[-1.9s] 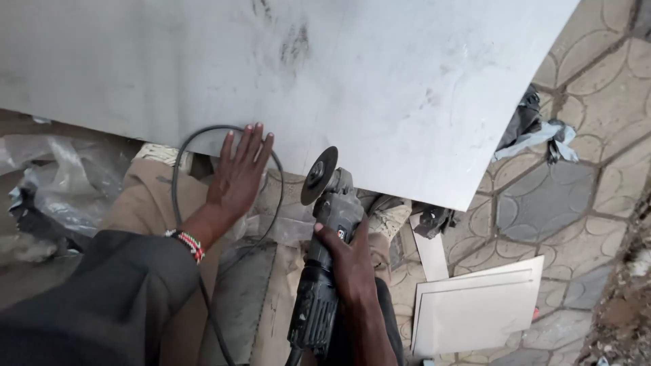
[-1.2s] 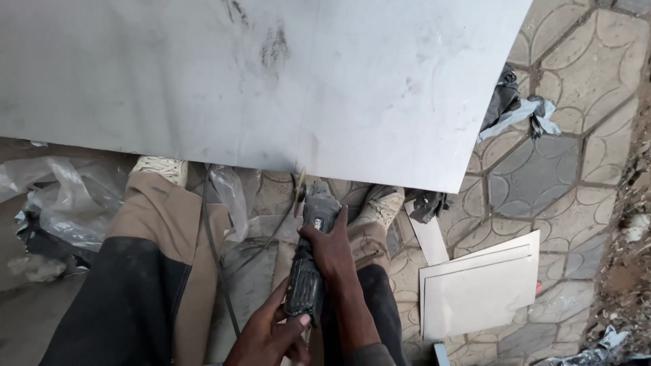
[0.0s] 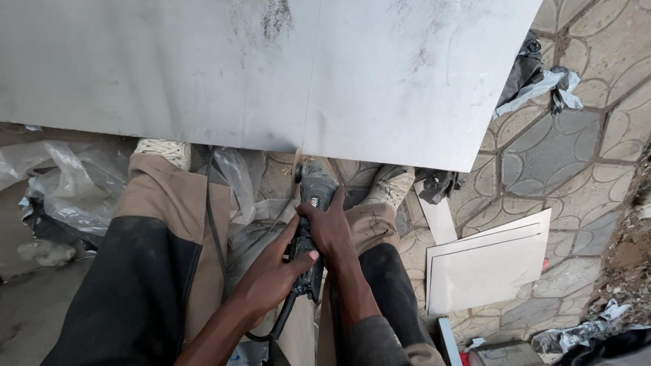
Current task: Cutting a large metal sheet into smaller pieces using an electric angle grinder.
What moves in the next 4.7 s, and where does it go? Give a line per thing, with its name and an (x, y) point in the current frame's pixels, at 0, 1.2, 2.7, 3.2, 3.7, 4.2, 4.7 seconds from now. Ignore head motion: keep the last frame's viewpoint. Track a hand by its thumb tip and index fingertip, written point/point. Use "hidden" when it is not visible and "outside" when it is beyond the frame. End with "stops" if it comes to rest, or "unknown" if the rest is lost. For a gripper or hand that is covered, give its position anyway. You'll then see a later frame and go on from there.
angle grinder: (311, 222) (314, 210) (314, 197) (315, 188) (324, 181) (314, 184) (310, 192)
left hand: (315, 248)/(294, 213) (328, 267)/(319, 221) (327, 258)/(312, 204) (325, 246)/(313, 201) (324, 241)/(320, 200) (267, 202)/(276, 196) (225, 198)/(242, 195)
right hand: (300, 203)/(345, 185) (304, 191)/(313, 184) (305, 183)/(310, 169) (304, 171)/(310, 166) (310, 161)/(318, 151) (304, 164)/(317, 150) (294, 176)/(309, 156)

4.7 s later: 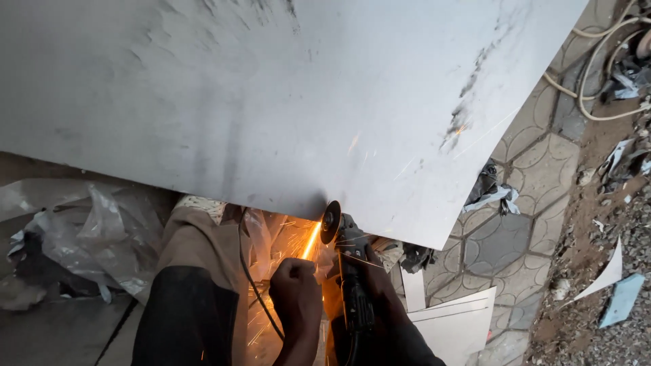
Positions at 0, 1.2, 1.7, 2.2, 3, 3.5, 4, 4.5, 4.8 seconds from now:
angle grinder: (352, 266) (361, 247) (364, 238) (358, 258) hidden hidden outside (426, 353) (408, 310)
large metal sheet: (290, 104) (290, 104) (290, 104) (290, 104) (411, 150) hidden (359, 119) (318, 146) (310, 141)
left hand: (305, 270)/(317, 269) (307, 268)/(317, 268) (307, 269)/(317, 265) (285, 235)/(291, 235) (314, 220)/(295, 218) unknown
right hand: (344, 253)/(348, 235) (356, 234)/(355, 217) (357, 225)/(359, 212) (328, 242)/(349, 232) unknown

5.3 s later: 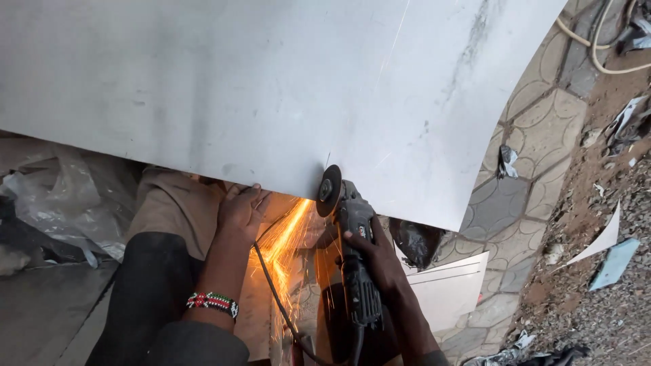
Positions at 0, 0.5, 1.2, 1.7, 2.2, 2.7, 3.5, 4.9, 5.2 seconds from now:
angle grinder: (356, 244) (353, 227) (350, 209) (343, 208) (350, 196) (353, 197) (353, 182) (360, 165) (355, 194)
large metal sheet: (285, 94) (286, 66) (270, 53) stops
black power cord: (277, 295) (277, 295) (291, 289) (280, 284) (284, 275) (287, 272) (287, 266) (289, 254) (289, 274)
left hand: (256, 185)/(249, 188) (259, 177)/(251, 183) (269, 214)/(267, 207) (238, 200)/(240, 193) (242, 200)/(242, 190) (247, 202)/(249, 191) (245, 205)/(249, 193) (246, 205)/(250, 193) (253, 201)/(253, 194)
right hand: (324, 235)/(359, 202) (332, 214)/(357, 191) (339, 196)/(346, 178) (330, 199)/(333, 188) (322, 192)/(346, 168) (340, 189)/(361, 172) (335, 172)/(354, 151) (348, 155)/(369, 137) (317, 180)/(348, 160)

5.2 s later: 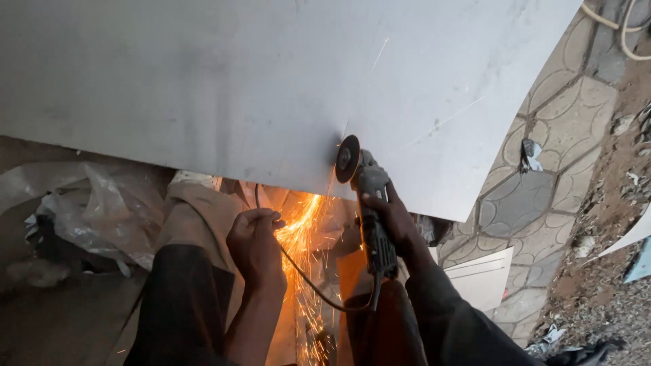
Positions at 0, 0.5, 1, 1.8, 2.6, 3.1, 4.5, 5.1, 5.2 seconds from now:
angle grinder: (373, 207) (372, 198) (372, 184) (373, 180) (383, 157) (386, 148) (381, 159) (378, 154) (378, 153)
black power cord: (310, 285) (308, 276) (309, 272) (310, 269) (311, 254) (310, 248) (310, 254) (306, 252) (305, 249)
left hand: (272, 219)/(272, 213) (268, 222)/(270, 214) (263, 223)/(272, 214) (263, 215)/(272, 202) (263, 217)/(273, 208) (264, 219)/(272, 208) (258, 207)/(269, 199) stops
right hand: (335, 198)/(364, 171) (347, 189)/(372, 166) (363, 174)/(367, 157) (364, 170)/(369, 155) (372, 146)/(373, 135) (376, 135)/(382, 122) (371, 149)/(373, 138) (370, 143)/(376, 126) (371, 143)/(375, 127)

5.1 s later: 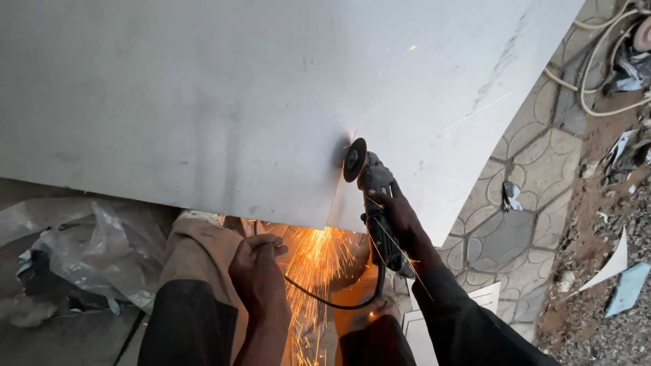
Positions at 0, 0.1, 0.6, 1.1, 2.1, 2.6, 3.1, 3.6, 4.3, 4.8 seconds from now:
angle grinder: (377, 201) (377, 201) (385, 187) (388, 181) (395, 158) (399, 144) (404, 132) (401, 149) (388, 176) (386, 173)
black power cord: (313, 296) (312, 292) (314, 285) (319, 280) (323, 267) (324, 259) (326, 253) (324, 262) (317, 276) (314, 277)
right hand: (371, 193)/(374, 175) (372, 193)/(374, 176) (378, 180)/(380, 168) (381, 173)/(383, 160) (390, 149)/(392, 139) (394, 137)/(399, 127) (397, 123)/(404, 107) (395, 139)/(401, 125) (382, 169)/(385, 152) (379, 166)/(384, 153)

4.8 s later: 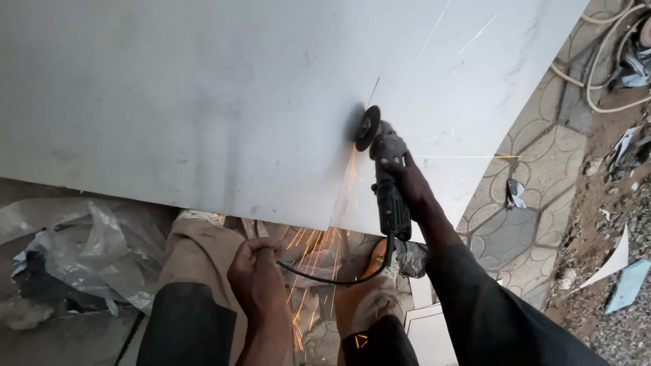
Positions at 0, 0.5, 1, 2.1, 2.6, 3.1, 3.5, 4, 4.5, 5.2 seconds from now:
angle grinder: (390, 171) (392, 162) (398, 150) (405, 135) (408, 143) (435, 195) (623, 254) outside outside outside
black power cord: (318, 280) (320, 272) (325, 266) (332, 259) (332, 264) (389, 282) (451, 325) (589, 318) outside (567, 310)
left hand: (270, 256)/(277, 245) (269, 260)/(277, 250) (268, 259)/(278, 249) (269, 256)/(278, 248) (274, 248)/(283, 244) (365, 244)/(370, 239) (428, 337)/(408, 339) (571, 304)/(564, 291) outside/(603, 352) (526, 258)/(512, 248)
right hand: (383, 163)/(387, 150) (385, 154)/(387, 144) (391, 141)/(393, 131) (400, 126)/(401, 116) (406, 132)/(408, 119) (434, 177)/(414, 187) outside/(591, 233) outside outside outside

